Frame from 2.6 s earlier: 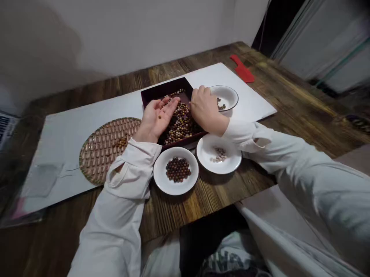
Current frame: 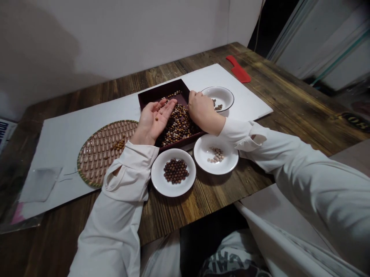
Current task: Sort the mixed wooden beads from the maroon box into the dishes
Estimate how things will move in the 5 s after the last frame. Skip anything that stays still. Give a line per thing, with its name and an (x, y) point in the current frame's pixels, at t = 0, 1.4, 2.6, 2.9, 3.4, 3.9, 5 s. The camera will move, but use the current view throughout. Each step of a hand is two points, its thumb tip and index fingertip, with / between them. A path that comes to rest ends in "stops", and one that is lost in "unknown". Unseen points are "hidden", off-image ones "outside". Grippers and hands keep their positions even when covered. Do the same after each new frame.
left hand: (159, 103)/(163, 96) (160, 103)/(164, 96) (162, 103)/(169, 100) (162, 102)/(173, 99) (161, 101)/(171, 99) (156, 103)/(164, 96) (157, 102)/(164, 94)
right hand: (189, 99)/(191, 96) (175, 107)/(172, 104) (168, 116)/(166, 113) (169, 117)/(168, 114) (167, 116)/(168, 114) (163, 121)/(166, 121) (167, 121)/(167, 120)

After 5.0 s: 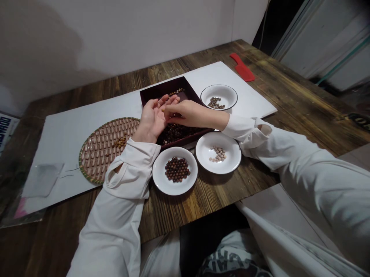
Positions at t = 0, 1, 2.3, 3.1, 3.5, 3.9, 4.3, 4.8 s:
small pale wooden bead: hidden hidden hidden hidden (202, 148) (204, 157) (204, 157) hidden
left hand: (159, 100)/(167, 92) (159, 99)/(164, 95) (162, 101)/(167, 93) (163, 100)/(168, 93) (163, 101)/(167, 92) (163, 102)/(167, 93) (164, 104)/(168, 93) (165, 109)/(168, 92)
right hand: (169, 119)/(169, 118) (172, 110)/(167, 110) (207, 124)/(201, 131) (207, 131)/(201, 139) (207, 131)/(202, 138) (206, 131)/(200, 138) (200, 131)/(195, 140) (184, 131)/(181, 137)

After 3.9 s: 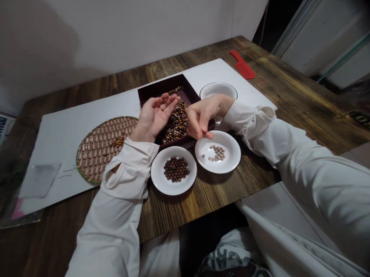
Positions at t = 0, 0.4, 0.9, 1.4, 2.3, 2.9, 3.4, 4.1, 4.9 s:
left hand: (161, 100)/(166, 91) (162, 102)/(166, 91) (164, 108)/(166, 90) (163, 105)/(163, 90) (141, 99)/(131, 84) (137, 102)/(129, 84) (131, 105)/(118, 93) (131, 103)/(122, 89) (130, 100)/(128, 92)
right hand: (205, 130)/(199, 137) (199, 130)/(194, 139) (182, 130)/(180, 136) (173, 130)/(172, 136) stops

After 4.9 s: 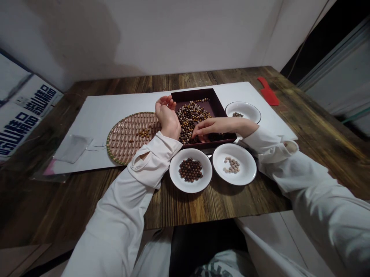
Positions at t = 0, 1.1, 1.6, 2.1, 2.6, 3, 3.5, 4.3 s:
left hand: (165, 100)/(166, 93) (161, 98)/(161, 87) (163, 98)/(166, 87) (167, 100)/(169, 91) (195, 108)/(200, 104) (197, 113)/(198, 110) (197, 115)/(200, 120) (202, 122)/(200, 126)
right hand: (196, 134)/(193, 140) (196, 135)/(192, 140) (195, 135)/(191, 140) (196, 134)/(192, 140) (194, 125)/(193, 129) (197, 120)/(196, 124) (197, 124)/(194, 127) (200, 144)/(196, 145)

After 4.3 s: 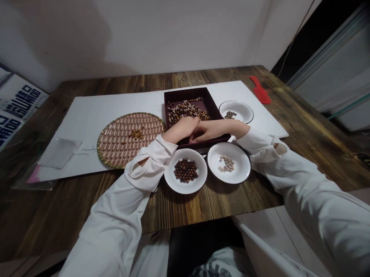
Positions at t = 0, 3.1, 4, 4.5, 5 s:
left hand: (196, 121)/(195, 125) (201, 103)/(205, 119) (196, 97)/(200, 117) unknown
right hand: (195, 144)/(191, 145) (190, 118)/(191, 125) (194, 113)/(194, 120) (197, 136)/(194, 145) (201, 142)/(195, 151)

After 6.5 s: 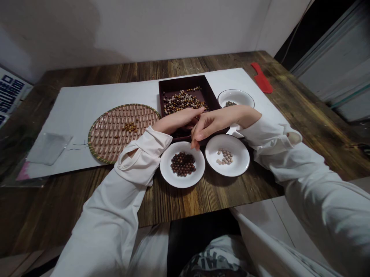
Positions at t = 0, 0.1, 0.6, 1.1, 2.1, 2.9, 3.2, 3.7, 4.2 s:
left hand: (209, 109)/(203, 121) (208, 108)/(203, 121) (213, 109)/(204, 122) (207, 111)/(206, 124) (208, 117)/(207, 126) (207, 119)/(208, 126) (208, 121)/(208, 126) (211, 127)/(211, 129) unknown
right hand: (198, 141)/(197, 150) (199, 141)/(197, 150) (198, 142)/(198, 149) (195, 135)/(185, 144) (194, 132)/(185, 141) (195, 132)/(185, 141) (195, 132)/(186, 141) (199, 121)/(186, 129) (214, 119)/(195, 133)

